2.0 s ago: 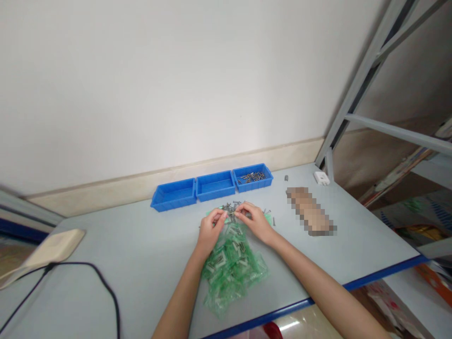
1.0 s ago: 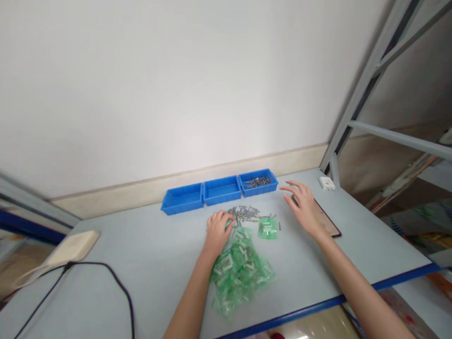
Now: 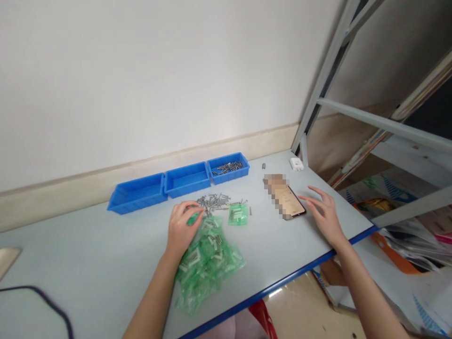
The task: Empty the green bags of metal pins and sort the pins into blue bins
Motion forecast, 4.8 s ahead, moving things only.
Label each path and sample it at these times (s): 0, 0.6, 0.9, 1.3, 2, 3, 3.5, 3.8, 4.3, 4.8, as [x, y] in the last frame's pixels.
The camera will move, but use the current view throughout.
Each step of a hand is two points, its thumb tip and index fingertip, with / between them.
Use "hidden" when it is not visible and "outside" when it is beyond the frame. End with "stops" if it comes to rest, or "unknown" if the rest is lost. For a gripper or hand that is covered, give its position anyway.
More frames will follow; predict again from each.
right hand: [307, 202]/[299, 198] [302, 195]/[295, 192] [301, 196]/[293, 193] [299, 196]/[293, 193] [296, 192]/[289, 190] [289, 196]/[278, 194] [301, 202]/[288, 205] [302, 208]/[291, 212] [310, 203]/[297, 209] [296, 198]/[286, 195]

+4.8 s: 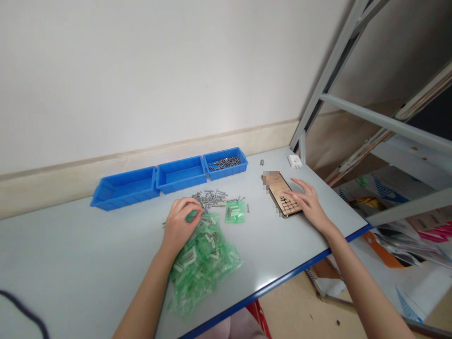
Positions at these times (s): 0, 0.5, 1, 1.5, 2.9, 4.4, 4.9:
left hand: [199, 210]/[203, 213] [199, 209]/[202, 212] [199, 210]/[203, 213] [199, 210]/[203, 213] [202, 210]/[206, 204] [204, 212]/[203, 213] [202, 213]/[203, 214]
right hand: [295, 196]/[285, 192] [289, 193]/[276, 192] [305, 191]/[293, 191] [310, 193]/[297, 195] [295, 206]/[297, 189] [281, 213]/[296, 190] [282, 214]/[294, 192]

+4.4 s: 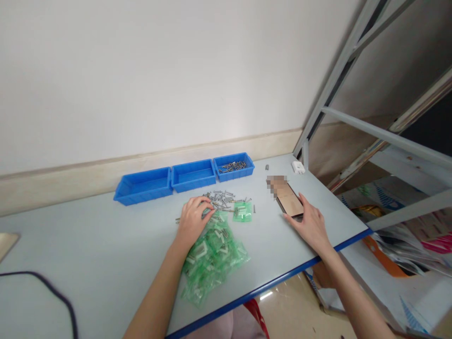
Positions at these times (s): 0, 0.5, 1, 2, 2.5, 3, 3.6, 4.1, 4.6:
left hand: [213, 210]/[213, 211] [212, 210]/[212, 212] [213, 209]/[213, 210] [213, 208]/[213, 209] [214, 209]/[214, 207] [213, 208]/[212, 208] [202, 205]/[203, 201] [204, 204]/[203, 204] [210, 210]/[207, 210]
right hand: [285, 214]/[299, 193] [286, 215]/[298, 194] [283, 211]/[295, 193] [218, 207]/[217, 208] [219, 204]/[217, 204] [219, 211]/[219, 209] [218, 210]/[218, 208] [218, 209]/[218, 208] [219, 207]/[216, 204]

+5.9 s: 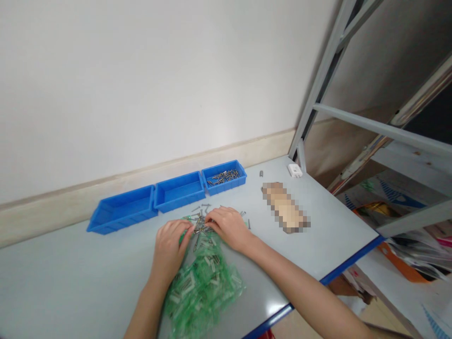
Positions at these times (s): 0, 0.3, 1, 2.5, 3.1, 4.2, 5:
right hand: [205, 226]/[206, 224] [204, 231]/[205, 225] [201, 223]/[202, 228] [203, 223]/[207, 231] [202, 223]/[210, 234] [203, 222]/[204, 226] [202, 223]/[205, 229]

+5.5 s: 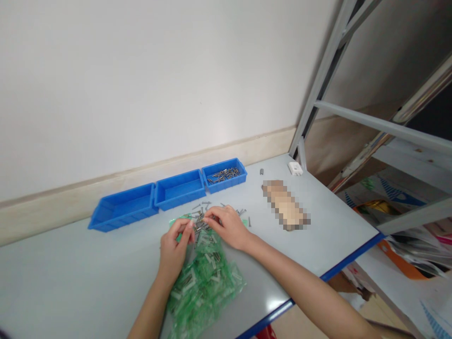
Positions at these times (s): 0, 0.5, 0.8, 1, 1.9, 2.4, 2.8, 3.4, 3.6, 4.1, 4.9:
pinch of metal pins: [202, 219] [203, 221] [210, 207] [214, 177] hidden hidden hidden hidden hidden hidden hidden
left hand: [193, 223]/[195, 231] [195, 224]/[193, 235] [191, 223]/[196, 219] [187, 223]/[191, 210] [185, 234]/[198, 224] [187, 233]/[196, 226] [187, 225]/[191, 214] [186, 233]/[194, 221] [189, 227]/[194, 218] [185, 233]/[197, 224] [185, 232]/[198, 223]
right hand: [203, 220]/[204, 224] [203, 220]/[205, 227] [211, 204]/[214, 215] [217, 175]/[217, 181] [305, 217]/[293, 215] [305, 216]/[294, 214] [298, 209]/[289, 208] [295, 208]/[286, 208] [303, 206]/[290, 201] [285, 207]/[274, 206] [208, 225]/[212, 225]

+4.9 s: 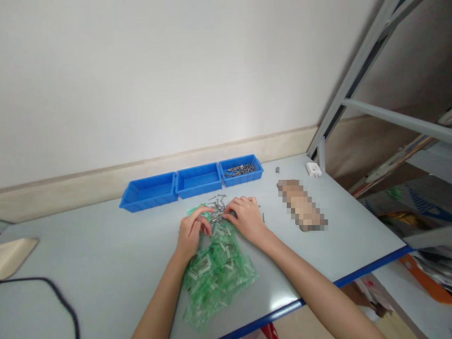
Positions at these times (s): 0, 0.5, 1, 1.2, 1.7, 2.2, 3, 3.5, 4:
left hand: [203, 219]/[214, 212] [214, 214]/[213, 225] [210, 212]/[207, 228] [209, 211]/[208, 227] [208, 212]/[206, 230] [206, 210]/[204, 227] [203, 206]/[205, 222] [205, 206]/[207, 219] [205, 207]/[208, 220]
right hand: [223, 216]/[226, 216] [216, 218]/[218, 218] [217, 215]/[218, 219] [218, 212]/[220, 219] [220, 211]/[223, 222] [232, 210]/[229, 212] [334, 220]/[318, 217] [320, 206]/[309, 202] [308, 201]/[295, 199]

